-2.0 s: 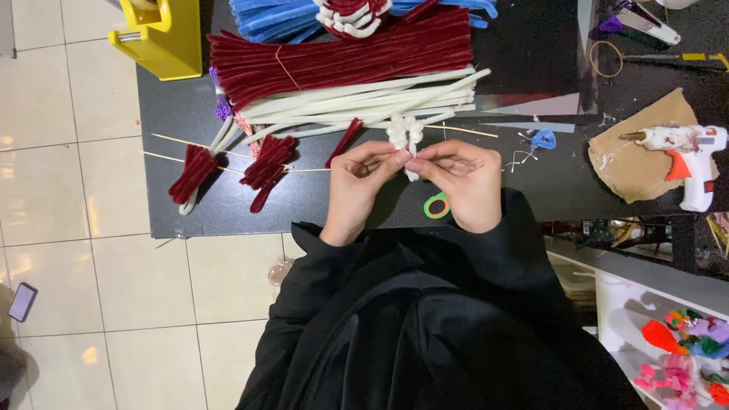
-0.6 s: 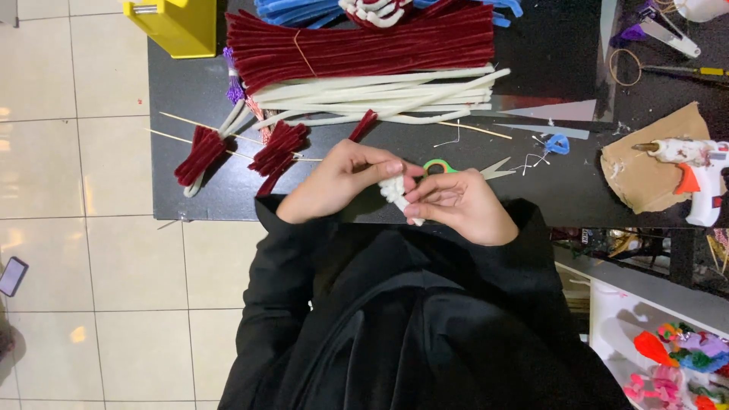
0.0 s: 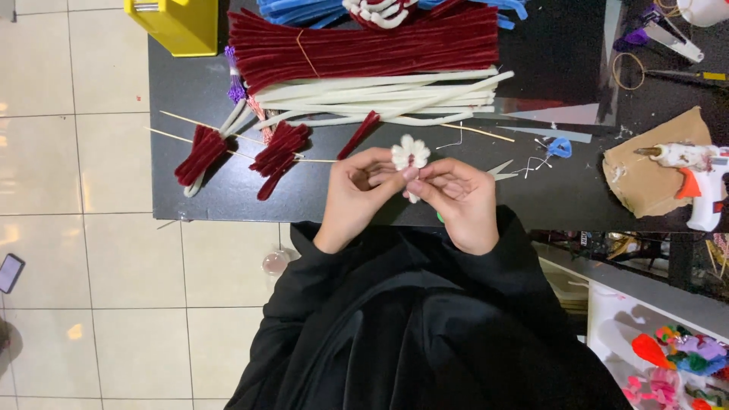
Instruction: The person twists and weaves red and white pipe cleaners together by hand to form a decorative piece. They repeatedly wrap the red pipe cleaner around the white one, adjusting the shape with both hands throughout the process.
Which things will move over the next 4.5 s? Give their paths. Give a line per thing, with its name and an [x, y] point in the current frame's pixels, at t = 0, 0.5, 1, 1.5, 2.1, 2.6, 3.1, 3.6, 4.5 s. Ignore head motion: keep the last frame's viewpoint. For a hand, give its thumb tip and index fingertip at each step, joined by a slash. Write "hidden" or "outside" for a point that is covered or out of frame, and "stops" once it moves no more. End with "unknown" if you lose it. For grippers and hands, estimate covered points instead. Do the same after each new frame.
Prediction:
white looped pipe cleaner piece: [410, 155] [413, 150] [410, 155] [405, 157] [400, 150] [408, 150] [242, 175] [291, 142] [381, 140]
short dark red pipe cleaner: [359, 134] [359, 134] [359, 134] [359, 134] [359, 134] [359, 134] [359, 134] [385, 102] [400, 134]
left hand: [417, 175]/[412, 156] [419, 174]/[414, 157] [424, 162]/[418, 156] [418, 166]/[413, 163] [411, 158]/[410, 159] [415, 159]/[414, 152] [231, 178]/[222, 171] [282, 162]/[272, 147] [382, 144]/[378, 145]
right hand: [405, 183]/[415, 173] [428, 166]/[433, 159] [430, 176]/[429, 163] [424, 180]/[424, 170] [419, 171]/[419, 163] [422, 163]/[425, 151] [367, 134]/[360, 125] [369, 98]/[373, 92] [397, 146]/[401, 133]

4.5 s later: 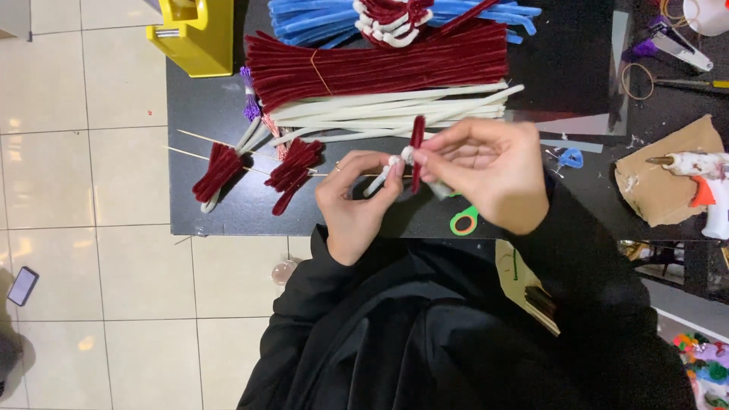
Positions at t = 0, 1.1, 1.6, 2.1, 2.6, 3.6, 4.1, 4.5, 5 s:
white looped pipe cleaner piece: [400, 159] [416, 148] [425, 144] [423, 149] [428, 160] [436, 175] [431, 180] [429, 174] [418, 167]
short dark red pipe cleaner: [417, 151] [421, 161] [423, 178] [436, 169] [429, 172] [439, 184] [428, 187] [430, 185] [421, 180]
left hand: [401, 163]/[397, 164] [418, 155]/[417, 145] [413, 144]/[416, 142] [414, 153]/[419, 147] [412, 165]/[408, 156] [423, 177]/[422, 168] [422, 176]/[426, 172] [421, 173]/[422, 170] [416, 175]/[414, 164]
right hand: [416, 165]/[420, 153] [433, 168]/[429, 166] [418, 169]/[416, 172] [438, 170]/[440, 165] [436, 178]/[435, 178] [443, 185]/[446, 183] [441, 189]/[441, 185] [438, 195]/[439, 194] [426, 188]/[428, 190]

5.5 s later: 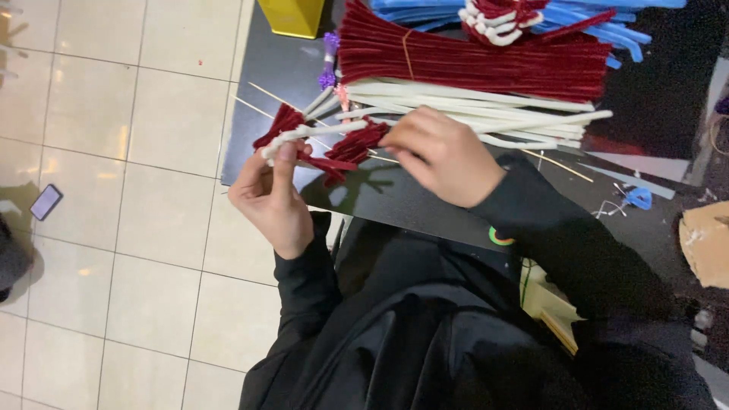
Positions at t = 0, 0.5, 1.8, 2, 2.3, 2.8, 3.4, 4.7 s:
white looped pipe cleaner piece: [292, 137] [280, 122] [492, 140] [491, 139] [491, 132] [503, 136] [497, 146] [308, 131]
short dark red pipe cleaner: [325, 164] [313, 157] [502, 170] [506, 175] [497, 173] [496, 180] [486, 183] [338, 159]
short dark red pipe cleaner: hidden [352, 173] [524, 153] [522, 140] [509, 149] [511, 173] [499, 184] [348, 153]
left hand: [290, 143]/[289, 142] [290, 127]/[285, 130] [505, 142]/[501, 139] [509, 139]/[505, 126] [502, 131]/[501, 121] [500, 136]/[498, 124] [501, 142]/[498, 131] [313, 130]/[306, 127]
right hand: [395, 149]/[387, 147] [369, 163]/[370, 165] [523, 145]/[531, 144] [517, 148]/[531, 143] [515, 159]/[515, 160] [513, 162]/[529, 134] [502, 166]/[498, 183] [349, 117]/[350, 114]

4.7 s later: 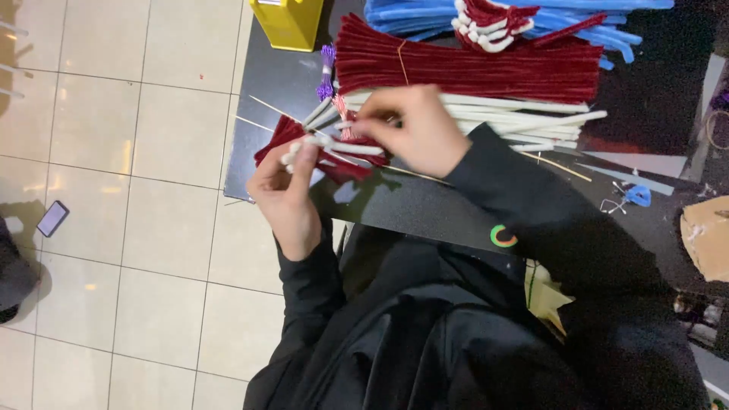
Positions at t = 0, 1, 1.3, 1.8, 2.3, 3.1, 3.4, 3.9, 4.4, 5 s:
white looped pipe cleaner piece: [312, 142] [455, 158] [461, 160] [461, 158] [466, 151] [485, 183] [488, 177] [491, 184] [491, 193] [536, 133]
short dark red pipe cleaner: [342, 169] [475, 177] [483, 177] hidden hidden hidden hidden hidden hidden hidden
short dark red pipe cleaner: [358, 123] [513, 125] [511, 133] [495, 166] [490, 176] [496, 216] [495, 207] [488, 214] [489, 222] [525, 153]
left hand: [317, 142]/[310, 139] [468, 155]/[467, 153] [478, 157]/[476, 155] [483, 150]/[481, 141] [475, 147]/[473, 140] [500, 183]/[497, 178] [497, 177]/[494, 172] [500, 185]/[498, 182] [497, 197]/[492, 191] [535, 136]/[544, 130]
right hand: [351, 127]/[352, 125] [520, 115]/[538, 112] [516, 125]/[536, 117] [493, 169]/[500, 157] [501, 162]/[514, 152] [499, 199]/[493, 191] [493, 200]/[500, 186] [502, 199]/[497, 193] [482, 203]/[494, 196] [517, 147]/[529, 134]

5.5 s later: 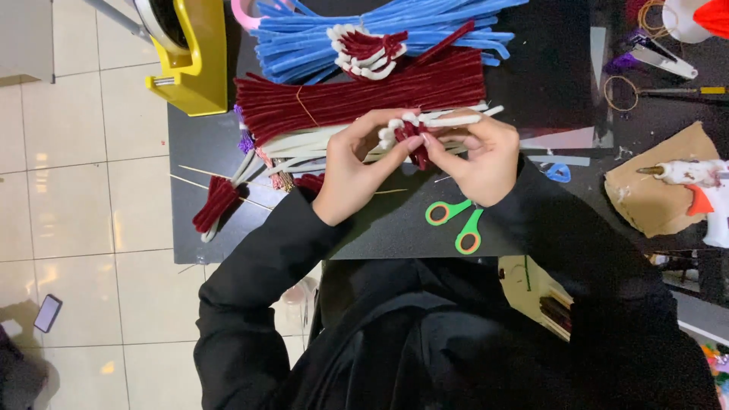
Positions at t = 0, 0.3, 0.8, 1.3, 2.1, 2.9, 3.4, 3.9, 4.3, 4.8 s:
white looped pipe cleaner piece: [403, 121] [414, 134] [412, 122] [397, 122] [397, 121] [393, 123] [389, 131] [410, 107] [399, 118] [403, 121]
left hand: [424, 143]/[418, 117] [420, 147]/[421, 132] [409, 139]/[418, 120] [417, 127]/[413, 116] [413, 129]/[410, 114] [402, 126]/[380, 104] [411, 130]/[363, 118] [422, 142]/[405, 90] [409, 119]/[407, 106] [411, 124]/[409, 116]
right hand: [420, 140]/[430, 123] [422, 138]/[429, 129] [433, 133]/[429, 124] [409, 150]/[418, 127] [410, 144]/[420, 118] [410, 145]/[418, 118] [406, 151]/[410, 146] [422, 135]/[428, 127] [410, 138]/[425, 137] [411, 141]/[416, 145]

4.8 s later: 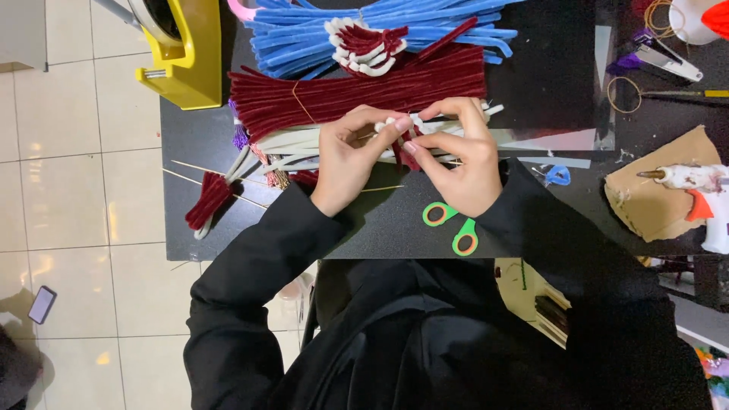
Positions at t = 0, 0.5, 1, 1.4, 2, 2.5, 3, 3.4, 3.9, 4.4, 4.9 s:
white looped pipe cleaner piece: [401, 121] [398, 119] [403, 118] [405, 116] [402, 121] [404, 121] [404, 120] [403, 121] [414, 102] [407, 110] [405, 110]
left hand: [409, 124]/[407, 116] [407, 118]/[407, 109] [414, 126]/[414, 106] [414, 128]/[413, 102] [412, 135]/[408, 110] [418, 137]/[417, 113] [415, 133]/[409, 106] [416, 141]/[409, 113] [412, 130]/[409, 102] [410, 127]/[403, 113] [408, 122]/[401, 109]
right hand: [408, 141]/[414, 146] [413, 144]/[416, 134] [415, 138]/[421, 124] [416, 134]/[422, 121] [416, 134]/[422, 120] [411, 146]/[418, 127] [408, 155]/[415, 140] [410, 149]/[413, 145] [417, 128]/[419, 129] [407, 139]/[410, 137] [406, 141]/[415, 151]

